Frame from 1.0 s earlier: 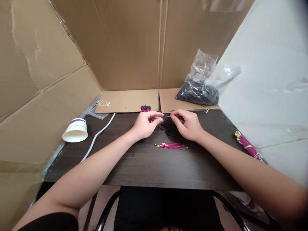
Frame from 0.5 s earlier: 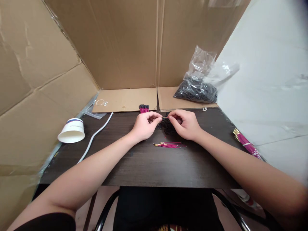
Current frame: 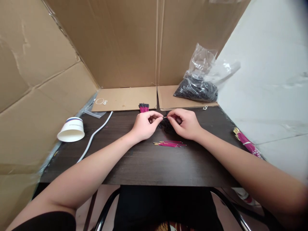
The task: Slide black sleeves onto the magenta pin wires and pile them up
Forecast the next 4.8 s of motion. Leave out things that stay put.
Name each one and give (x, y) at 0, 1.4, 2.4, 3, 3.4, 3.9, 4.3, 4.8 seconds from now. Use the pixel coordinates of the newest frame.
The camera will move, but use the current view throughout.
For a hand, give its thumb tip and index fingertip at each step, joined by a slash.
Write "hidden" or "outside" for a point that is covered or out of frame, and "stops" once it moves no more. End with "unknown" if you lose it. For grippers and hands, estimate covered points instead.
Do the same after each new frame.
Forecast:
magenta pin wire: (166, 117) (166, 117) (167, 116) (166, 116) (151, 111) hidden hidden hidden
black sleeve: (163, 117) (164, 117) (164, 116) (168, 109) (151, 104) hidden hidden hidden
left hand: (163, 119)/(163, 118) (165, 120)/(164, 119) (164, 120)/(159, 107) (169, 123)/(167, 124) (151, 116)/(150, 120) (139, 113)/(138, 118) (140, 112)/(138, 116) (158, 126)/(155, 125)
right hand: (170, 119)/(169, 120) (169, 119)/(167, 120) (170, 117)/(169, 118) (166, 117)/(166, 118) (167, 116)/(167, 117) (168, 124)/(167, 125) (166, 144)/(170, 141) (168, 143)/(170, 144)

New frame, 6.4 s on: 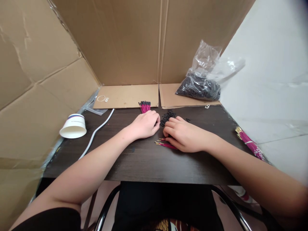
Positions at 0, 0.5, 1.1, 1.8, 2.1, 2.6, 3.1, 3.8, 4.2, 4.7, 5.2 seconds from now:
magenta pin wire: hidden hidden hidden hidden (162, 137) (171, 111) (170, 114) (169, 115) stops
left hand: (158, 123)/(157, 124) (161, 117)/(162, 118) (163, 120)/(165, 120) (163, 120)/(164, 121) (163, 118)/(163, 119) (159, 114)/(160, 114) (161, 115)/(161, 115) (163, 116)/(163, 116) stops
right hand: (167, 139)/(170, 139) (166, 138)/(171, 140) (167, 138)/(171, 140) (166, 147)/(169, 148) (167, 138)/(169, 140) (175, 112)/(176, 113) (173, 114)/(175, 116) (172, 115)/(173, 118) (172, 116)/(173, 118) stops

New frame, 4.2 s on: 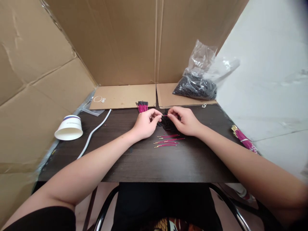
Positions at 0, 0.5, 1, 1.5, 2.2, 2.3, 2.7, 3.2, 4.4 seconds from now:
black sleeve: (162, 116) (162, 116) (163, 116) (163, 116) (163, 115) (163, 115) (164, 112) (168, 107) hidden
left hand: (161, 117)/(162, 116) (161, 117)/(162, 117) (162, 117)/(163, 117) (162, 117)/(163, 117) (162, 117)/(162, 117) (162, 117)/(162, 117) (164, 120)/(161, 114) (166, 120)/(165, 123) (148, 113)/(148, 113)
right hand: (169, 116)/(170, 118) (168, 115)/(170, 118) (167, 116)/(168, 120) (168, 116)/(169, 119) (168, 116)/(169, 119) (168, 116)/(169, 119) (168, 112)/(169, 115) (166, 115)/(165, 117) (166, 137)/(167, 139)

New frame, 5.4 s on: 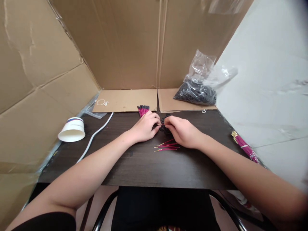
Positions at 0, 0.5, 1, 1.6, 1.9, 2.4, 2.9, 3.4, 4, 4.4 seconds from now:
magenta pin wire: (164, 124) (166, 118) (166, 117) (166, 119) (165, 120) (165, 120) (165, 121) (165, 121) stops
left hand: (160, 127)/(159, 128) (158, 116)/(158, 118) (158, 117)/(159, 119) (159, 120)/(161, 121) (160, 120)/(161, 122) (160, 120)/(161, 121) (160, 120)/(161, 122) (161, 121)/(161, 122) (162, 121)/(164, 121) (164, 123)/(163, 115)
right hand: (168, 126)/(166, 128) (171, 119)/(168, 119) (172, 119)/(168, 119) (170, 121)/(166, 121) (170, 121)/(165, 122) (171, 121)/(165, 122) (169, 121)/(165, 122) (169, 122)/(166, 122) (169, 122)/(166, 123) (170, 119)/(168, 121)

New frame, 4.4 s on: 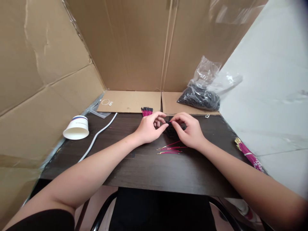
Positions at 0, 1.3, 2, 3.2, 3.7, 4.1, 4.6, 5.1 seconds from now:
left hand: (168, 126)/(167, 118) (143, 115)/(141, 120) (143, 114)/(141, 119) (164, 131)/(165, 131) stops
right hand: (174, 122)/(172, 123) (172, 127)/(170, 125) (167, 146)/(166, 146) (170, 145)/(172, 147) (167, 145)/(171, 146) (167, 145)/(169, 146) (167, 143)/(171, 145) (168, 141)/(171, 142)

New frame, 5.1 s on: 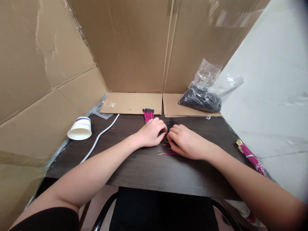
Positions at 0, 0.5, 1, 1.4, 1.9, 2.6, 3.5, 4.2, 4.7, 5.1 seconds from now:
magenta pin wire: hidden (171, 126) (170, 127) (170, 127) (171, 128) (170, 127) (172, 124) (158, 115) hidden hidden
black sleeve: hidden (166, 124) (167, 126) (167, 126) (168, 127) (167, 127) (168, 123) (158, 108) hidden hidden
left hand: (165, 133)/(165, 133) (163, 126)/(163, 127) (164, 126)/(164, 128) (165, 127)/(165, 128) (165, 128)/(165, 129) (166, 128)/(165, 128) (165, 128)/(165, 121) (158, 119)/(156, 122) (146, 117)/(144, 120) (146, 116)/(145, 118)
right hand: (170, 142)/(173, 143) (173, 128)/(173, 128) (173, 128)/(173, 129) (173, 129)/(172, 128) (173, 130)/(171, 127) (173, 129)/(173, 130) (174, 124)/(172, 125) (171, 126)/(171, 124) (172, 130)/(171, 130) (173, 145)/(174, 145)

